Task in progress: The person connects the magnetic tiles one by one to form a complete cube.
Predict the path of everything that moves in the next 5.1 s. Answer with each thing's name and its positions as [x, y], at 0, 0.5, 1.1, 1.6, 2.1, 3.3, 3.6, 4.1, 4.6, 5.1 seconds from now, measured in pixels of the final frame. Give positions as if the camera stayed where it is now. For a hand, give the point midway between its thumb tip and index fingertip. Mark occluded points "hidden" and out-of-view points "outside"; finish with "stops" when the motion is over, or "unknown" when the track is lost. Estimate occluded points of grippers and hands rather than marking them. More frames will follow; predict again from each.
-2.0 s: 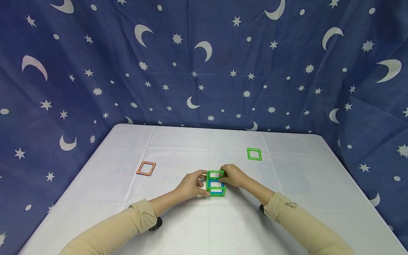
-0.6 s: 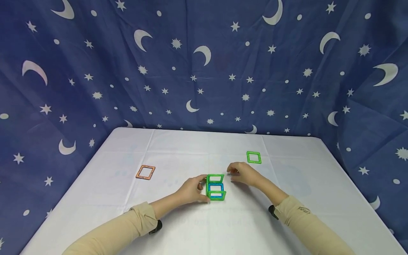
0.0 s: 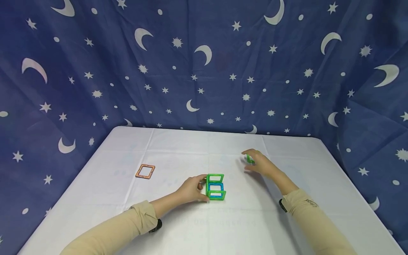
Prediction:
green square magnetic tile: [252, 159] [254, 157] [253, 158] [256, 160] [256, 162] [249, 172] [245, 172] [239, 174] [236, 178] [233, 181]
right hand: [243, 161] [250, 156] [250, 157] [252, 159] [251, 161] [243, 171] [239, 171] [236, 173] [234, 177] [231, 181]

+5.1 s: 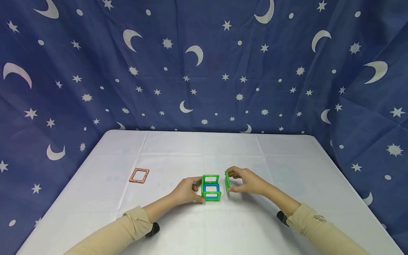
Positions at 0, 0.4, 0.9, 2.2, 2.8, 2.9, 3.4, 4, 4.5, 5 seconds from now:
left hand: [204, 189] [204, 189] [205, 189] [204, 188] [203, 189] [202, 189] [193, 185] [175, 177] [157, 170] [147, 169]
right hand: [226, 182] [222, 184] [219, 186] [218, 190] [218, 190] [218, 189] stops

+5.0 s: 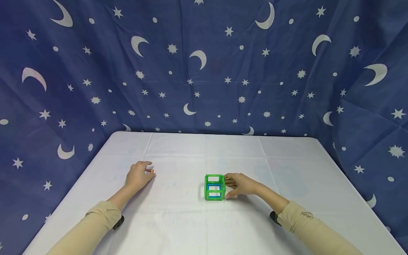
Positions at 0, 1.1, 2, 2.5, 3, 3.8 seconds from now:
orange and blue square magnetic tile: [145, 172] [147, 165] [159, 167] [170, 166] [176, 168] [196, 175]
left hand: [152, 169] [149, 165] [156, 160] [164, 163] [170, 164] [190, 172]

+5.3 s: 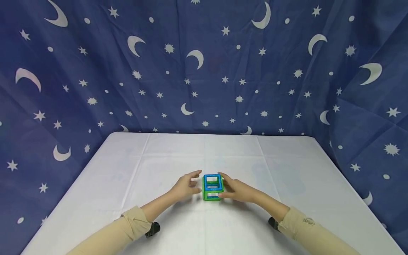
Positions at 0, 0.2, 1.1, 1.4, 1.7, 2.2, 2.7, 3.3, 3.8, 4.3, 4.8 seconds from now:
left hand: [202, 181] [204, 185] [207, 173] [208, 175] [208, 175] [201, 177] [206, 183] [207, 189] [207, 191] [207, 190] [206, 183]
right hand: [217, 182] [217, 182] [215, 174] [213, 174] [213, 174] [216, 175] [219, 182] [220, 188] [219, 189] [219, 189] [218, 182]

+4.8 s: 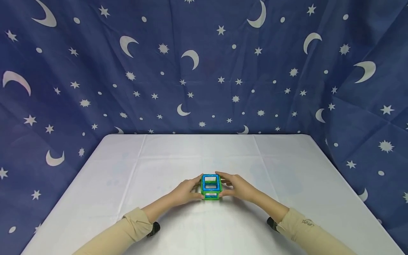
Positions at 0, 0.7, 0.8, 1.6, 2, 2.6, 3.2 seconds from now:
left hand: [204, 185] [207, 174] [207, 175] [200, 179] [205, 186] stops

